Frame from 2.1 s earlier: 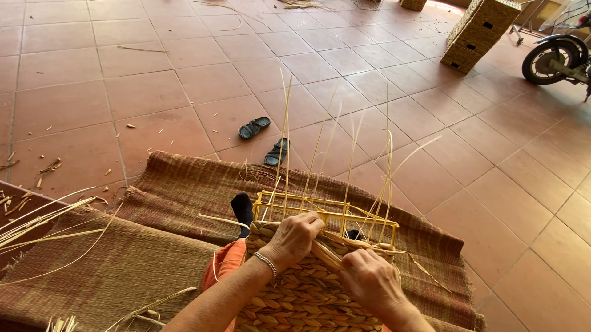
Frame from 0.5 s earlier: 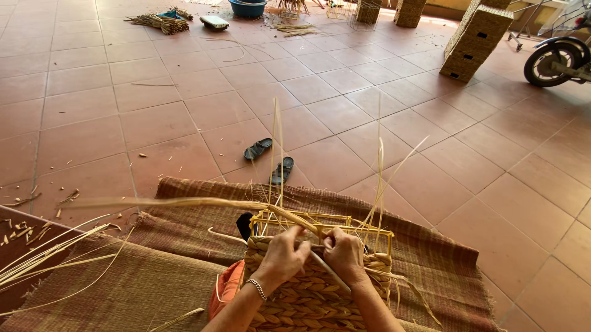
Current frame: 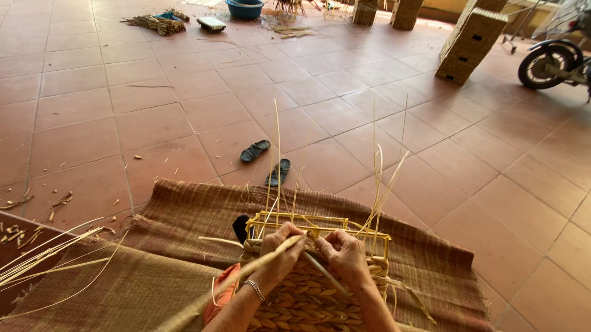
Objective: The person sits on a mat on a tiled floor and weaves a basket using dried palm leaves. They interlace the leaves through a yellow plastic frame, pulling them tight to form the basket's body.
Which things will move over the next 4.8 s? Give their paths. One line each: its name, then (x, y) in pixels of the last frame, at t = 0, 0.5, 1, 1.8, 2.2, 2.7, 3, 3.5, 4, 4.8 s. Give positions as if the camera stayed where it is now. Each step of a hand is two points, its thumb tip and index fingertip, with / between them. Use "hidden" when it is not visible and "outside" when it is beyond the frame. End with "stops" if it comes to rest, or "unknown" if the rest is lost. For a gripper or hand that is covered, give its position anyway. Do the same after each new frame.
woven basket with yellow frame: (314, 284) (317, 262) (315, 266) (315, 268) (308, 279) (310, 283) (312, 284) (309, 288) (308, 284) (304, 280)
long dried palm leaf strand: (235, 277) (238, 260) (241, 256) (345, 266) (344, 274) (352, 273) (363, 278) (438, 319) (415, 310) (376, 302)
left hand: (306, 236)/(304, 235) (304, 234)/(304, 235) (311, 240)/(308, 239) (303, 237)/(304, 233) (303, 236)/(305, 232) (298, 235)/(296, 237) (305, 240)/(303, 238) (316, 246)/(308, 253) (313, 243)/(318, 246) (333, 255)/(330, 251)
right hand: (323, 241)/(325, 242) (347, 240)/(356, 243) (340, 256)/(344, 262) (391, 271)/(377, 274) (381, 280)/(372, 286) (378, 294)/(374, 299) (441, 310)/(426, 303) (343, 290)/(349, 279) (335, 273)/(340, 275) (341, 255)/(346, 259)

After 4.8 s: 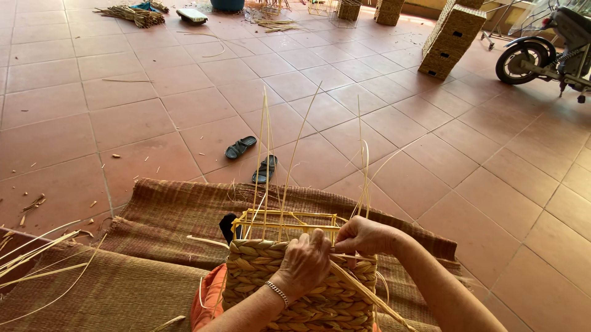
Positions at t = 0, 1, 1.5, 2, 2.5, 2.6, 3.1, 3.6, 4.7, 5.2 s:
woven basket with yellow frame: (297, 277) (278, 288) (283, 269) (317, 275) (322, 269) (319, 267) (319, 259) (322, 289) (316, 293) (312, 286)
long dried palm leaf strand: (369, 295) (372, 308) (346, 285) (367, 304) (363, 298) (357, 296) (351, 288) (406, 317) (343, 272) (397, 298)
dried palm leaf strand: hidden hidden outside outside outside outside outside outside (439, 312) (373, 258)
left hand: (326, 250)/(323, 246) (300, 238)/(298, 239) (266, 234)/(260, 228) (300, 240)/(295, 238) (304, 231)/(298, 231) (303, 229)/(297, 229) (304, 222)/(300, 221) (337, 242)/(334, 233) (333, 239)/(332, 229) (347, 247)/(352, 243)
right hand: (334, 250)/(339, 253) (390, 267)/(390, 267) outside outside outside outside unknown

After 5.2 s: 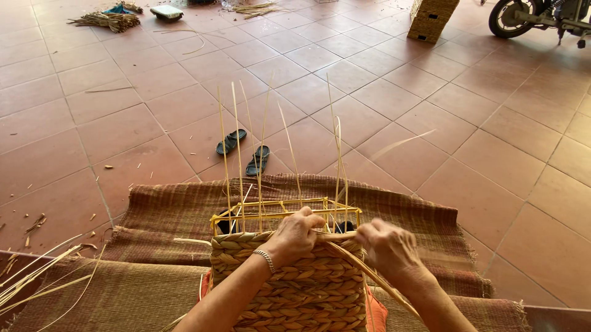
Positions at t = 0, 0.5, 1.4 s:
long dried palm leaf strand: (369, 274) (354, 287) (344, 281)
dried palm leaf strand: (344, 237) (429, 240) (416, 259)
left hand: (317, 230)/(322, 225) (321, 231)/(320, 230) (312, 219)/(305, 200)
right hand: (358, 238)/(364, 240) (351, 228)/(355, 235) (341, 250)/(353, 236)

